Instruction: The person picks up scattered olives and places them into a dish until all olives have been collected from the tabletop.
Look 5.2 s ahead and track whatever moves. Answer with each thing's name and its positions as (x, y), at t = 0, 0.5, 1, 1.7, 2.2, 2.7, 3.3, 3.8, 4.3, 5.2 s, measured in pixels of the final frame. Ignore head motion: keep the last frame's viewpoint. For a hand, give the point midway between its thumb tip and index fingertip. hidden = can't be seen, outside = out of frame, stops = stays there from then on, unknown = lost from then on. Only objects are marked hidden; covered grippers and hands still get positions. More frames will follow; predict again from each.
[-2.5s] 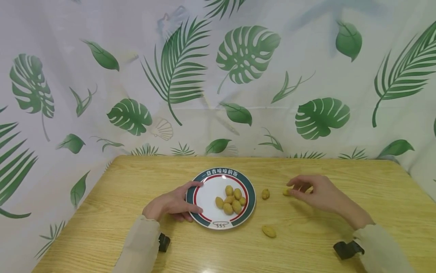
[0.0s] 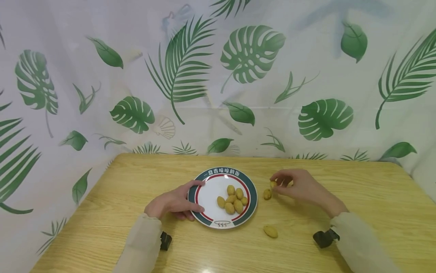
yellow-green olive: (273, 185) (262, 181) (252, 180) (243, 180) (238, 181) (232, 181) stops
right hand: (274, 182) (264, 179) (255, 178) (246, 178) (242, 179) (253, 178) (265, 181) (270, 184) (269, 186) (268, 190)

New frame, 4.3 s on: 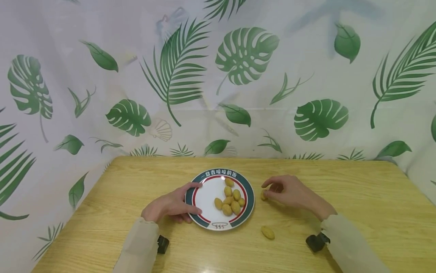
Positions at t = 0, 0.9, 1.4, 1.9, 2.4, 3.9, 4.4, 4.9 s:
yellow-green olive: (264, 196) (264, 195) (265, 194) (259, 188) (253, 187) (229, 186) (225, 187) (204, 187)
right hand: (266, 187) (265, 190) (266, 189) (261, 185) (255, 184) (233, 184) stops

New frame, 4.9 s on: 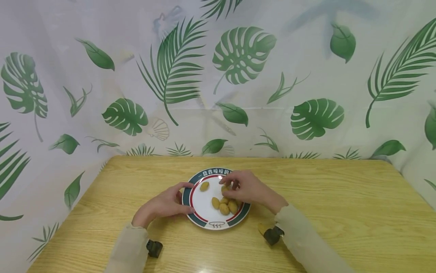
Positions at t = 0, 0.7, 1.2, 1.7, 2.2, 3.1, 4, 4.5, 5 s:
yellow-green olive: (263, 229) (263, 229) (263, 229) (263, 229) (263, 229) (262, 230) (264, 229) (266, 218) (258, 198)
right hand: (228, 186) (251, 185) (265, 198) (267, 214) (266, 218) (264, 223) (267, 221) (267, 210) (261, 193)

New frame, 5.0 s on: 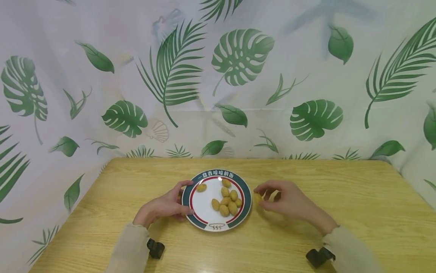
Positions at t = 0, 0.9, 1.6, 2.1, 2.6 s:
yellow-green olive: (258, 199) (241, 190) (227, 189) (220, 190) (211, 196)
right hand: (261, 194) (245, 186) (232, 185) (226, 187) (229, 186)

